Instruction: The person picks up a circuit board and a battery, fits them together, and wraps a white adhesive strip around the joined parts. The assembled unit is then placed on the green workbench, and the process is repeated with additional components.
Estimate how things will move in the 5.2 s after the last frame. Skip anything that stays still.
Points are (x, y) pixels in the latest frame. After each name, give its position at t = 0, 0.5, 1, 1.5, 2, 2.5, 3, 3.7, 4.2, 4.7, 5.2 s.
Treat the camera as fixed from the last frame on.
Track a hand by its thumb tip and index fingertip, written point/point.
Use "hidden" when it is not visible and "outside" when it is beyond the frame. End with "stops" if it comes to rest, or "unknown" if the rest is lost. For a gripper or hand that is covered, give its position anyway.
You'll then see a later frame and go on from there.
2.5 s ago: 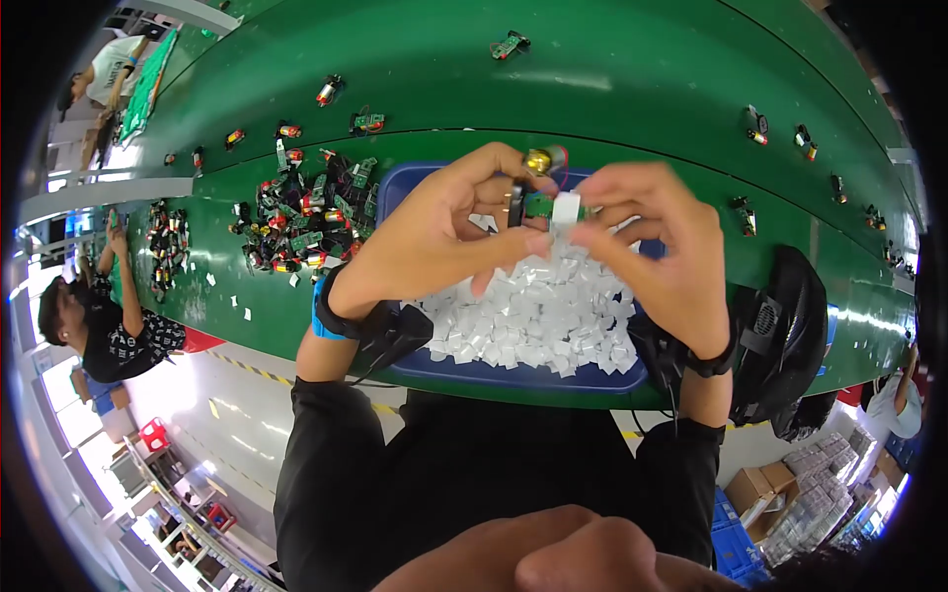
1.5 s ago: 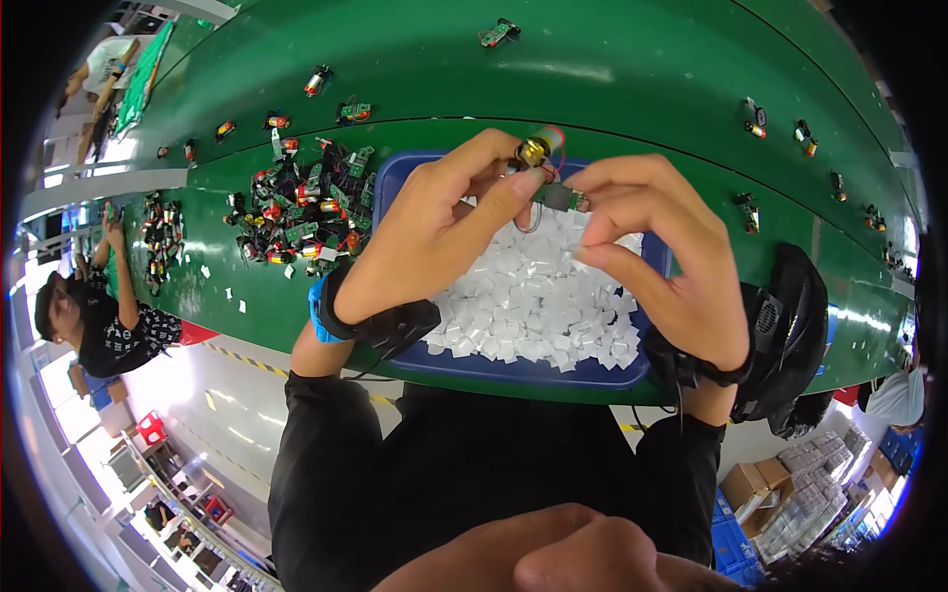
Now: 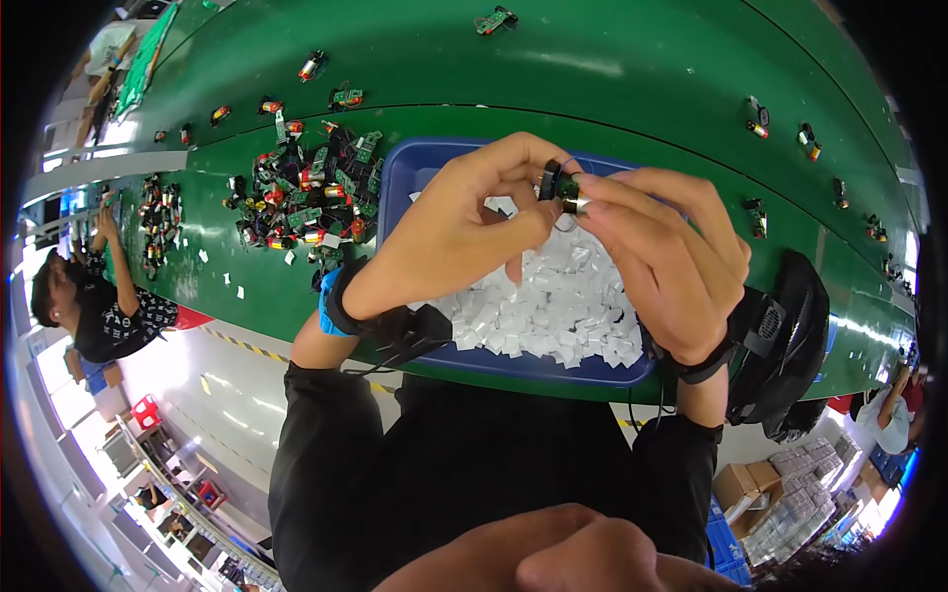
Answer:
circuit board with silver-red battery: (566, 192) (590, 176) (596, 189) (557, 123) (503, 67) (447, 19) stops
circuit board with yellow-red battery: (757, 117) (757, 117) (757, 117) (757, 117) (751, 103) (612, 202) (617, 168) (610, 214) (577, 176) (583, 171) (600, 215)
left hand: (550, 217)/(573, 170) (564, 199)/(567, 158) (569, 209)/(580, 150) (562, 139)/(548, 98) (530, 74)/(508, 29) (571, 186)/(575, 162) (557, 176)/(562, 178) (581, 195)/(576, 205) (568, 170)/(558, 173) (562, 182)/(564, 159) (567, 195)/(564, 187)
right hand: (606, 229)/(606, 202) (616, 218)/(652, 193) (612, 208)/(599, 174) (618, 156)/(606, 134) (732, 97)/(743, 89) (602, 218)/(599, 130) (621, 174)/(640, 136) (613, 215)/(618, 174) (607, 226)/(620, 194) (649, 162)/(650, 136) (599, 226)/(602, 187)

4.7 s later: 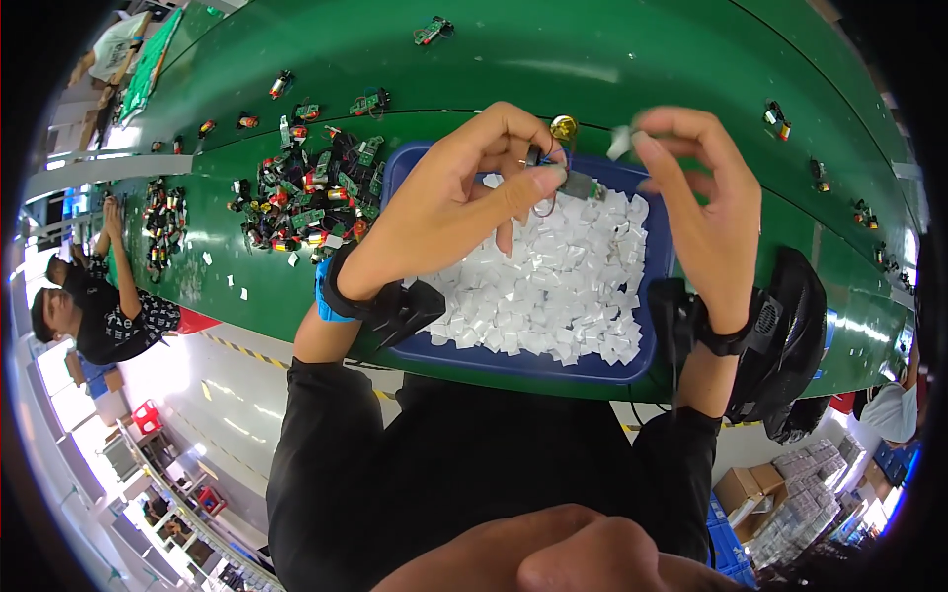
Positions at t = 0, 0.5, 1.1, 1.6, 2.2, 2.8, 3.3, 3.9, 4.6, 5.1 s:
circuit board with yellow-red battery: (566, 163) (582, 206) (597, 216) (562, 205) (569, 171) (577, 181) (561, 175) (418, 97) stops
left hand: (551, 178)/(553, 157) (557, 192)/(554, 185) (569, 205)/(589, 189) (552, 210)/(582, 194) (556, 197)/(569, 145) (554, 197)/(572, 146) (559, 189)/(562, 142) (585, 354)/(618, 311) (524, 405)/(560, 396) (527, 393)/(575, 408)
right hand: (635, 158)/(635, 133) (588, 220)/(590, 182) (613, 224)/(618, 199) (592, 241)/(594, 224) (605, 203)/(629, 171) (606, 186)/(591, 170) (594, 203)/(598, 178) (693, 485)/(704, 453) (711, 365)/(726, 330) (811, 336)/(842, 307)

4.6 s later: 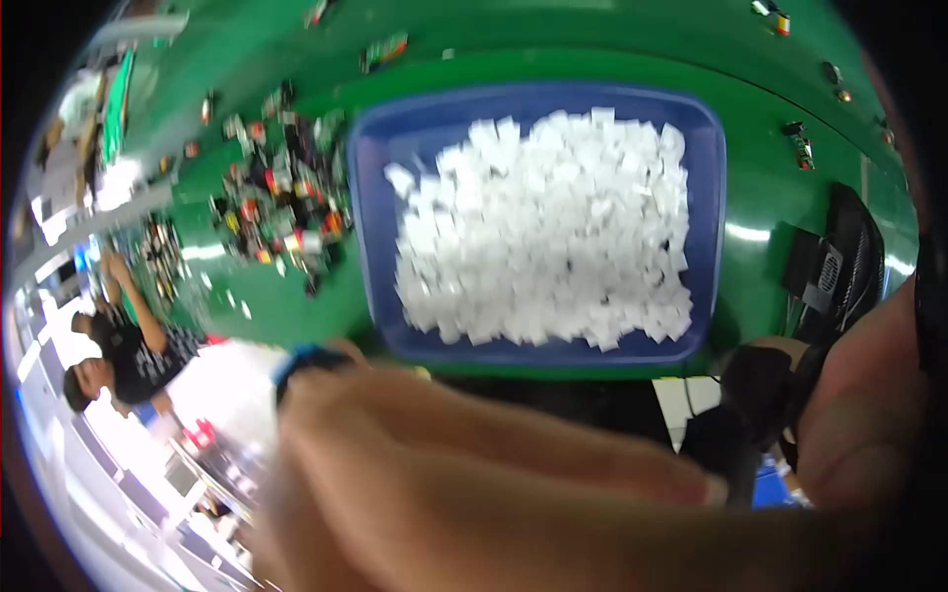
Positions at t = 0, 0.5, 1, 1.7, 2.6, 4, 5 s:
circuit board with yellow-red battery: (772, 15) (772, 15) (772, 15) (772, 15) (772, 15) (662, 83) (608, 79)
left hand: (490, 519)/(541, 517) (456, 563)/outside (368, 569)/outside (211, 512)/(200, 559) (180, 520)/(140, 556) (592, 122)/(572, 53) (586, 145)/(593, 79)

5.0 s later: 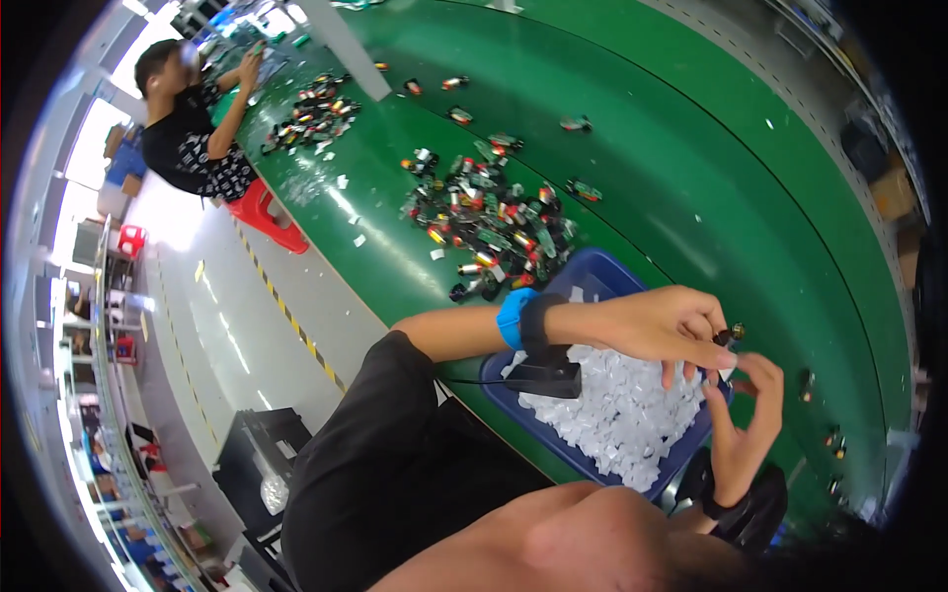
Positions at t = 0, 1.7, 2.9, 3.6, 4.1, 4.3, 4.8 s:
circuit board with yellow-red battery: (727, 345) (731, 367) (746, 351) (751, 368) (746, 340) (719, 238) (696, 225)
left hand: (719, 365)/(723, 342) (684, 362)/(700, 346) (704, 359)/(728, 332) (695, 359)/(730, 341) (704, 332)/(728, 309) (692, 240)/(696, 216) (537, 195)/(538, 184)
right hand: (725, 376)/(743, 356) (710, 375)/(731, 354) (723, 373)/(751, 367) (724, 372)/(729, 356) (721, 356)/(727, 336) (724, 355)/(738, 327) (730, 367)/(741, 341)

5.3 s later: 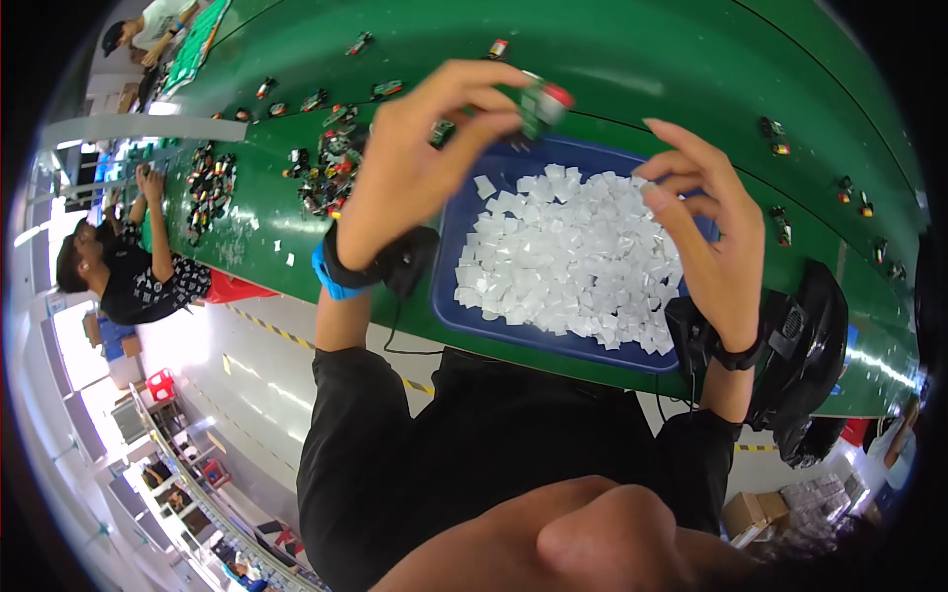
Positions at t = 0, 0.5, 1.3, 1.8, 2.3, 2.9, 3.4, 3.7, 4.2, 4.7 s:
circuit board with silver-red battery: (541, 108) (669, 143) (640, 184) (640, 174) (645, 177) (657, 170) (656, 172) (651, 161) (630, 169) (529, 45)
left hand: (505, 118)/(519, 82) (607, 129)/(617, 104) (624, 176)/(636, 164) (616, 192)/(642, 163) (629, 212)/(647, 171) (632, 196)/(642, 135) (637, 201)/(649, 151) (638, 184)/(644, 149) (636, 175)/(636, 175) (449, 79)/(430, 54)
right hand: (646, 186)/(650, 150) (676, 192)/(689, 176) (648, 217)/(654, 200) (657, 206)/(665, 177) (661, 199)/(669, 181) (648, 202)/(673, 167) (662, 195)/(671, 144) (646, 194)/(660, 140) (640, 201)/(654, 160) (663, 180)/(676, 121)

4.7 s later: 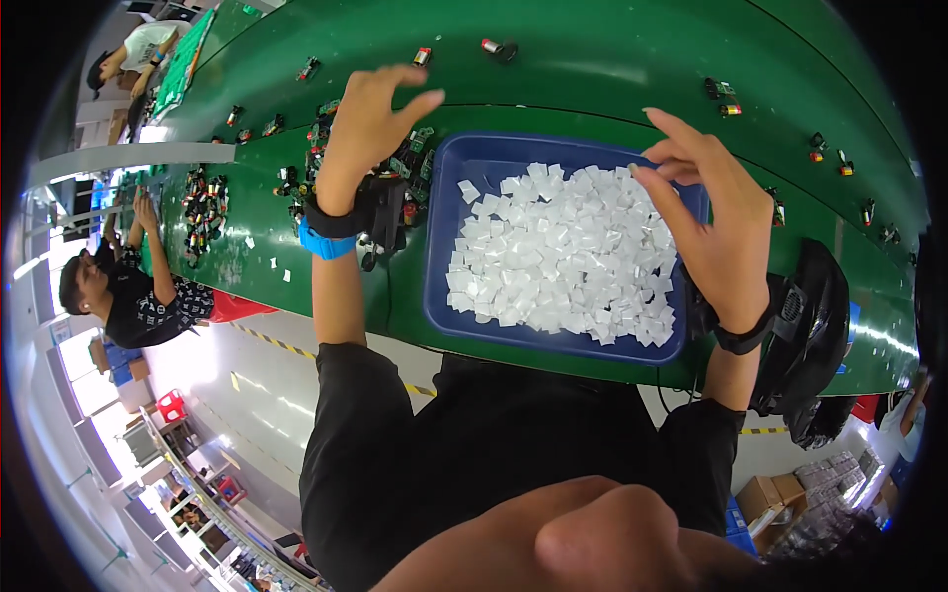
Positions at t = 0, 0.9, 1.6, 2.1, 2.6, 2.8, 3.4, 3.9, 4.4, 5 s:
circuit board with yellow-red battery: hidden (614, 159) (611, 152) (621, 162) (617, 188) (635, 188) (609, 194) (609, 171) (621, 153) (637, 177)
left hand: (430, 84)/(410, 60) (598, 177)/(601, 135) (593, 174)/(603, 140) (596, 186)/(604, 149) (589, 184)/(594, 155) (595, 200)/(605, 169) (597, 189)/(622, 154) (600, 191)/(623, 150) (610, 177)/(622, 129) (607, 193)/(626, 137)
right hand: (647, 171)/(655, 111) (640, 196)/(644, 166) (646, 204)/(652, 191) (669, 152)/(668, 130) (626, 210)/(632, 164) (642, 207)/(651, 171) (626, 231)/(628, 209) (640, 192)/(641, 177) (651, 196)/(684, 173) (647, 190)/(647, 184)

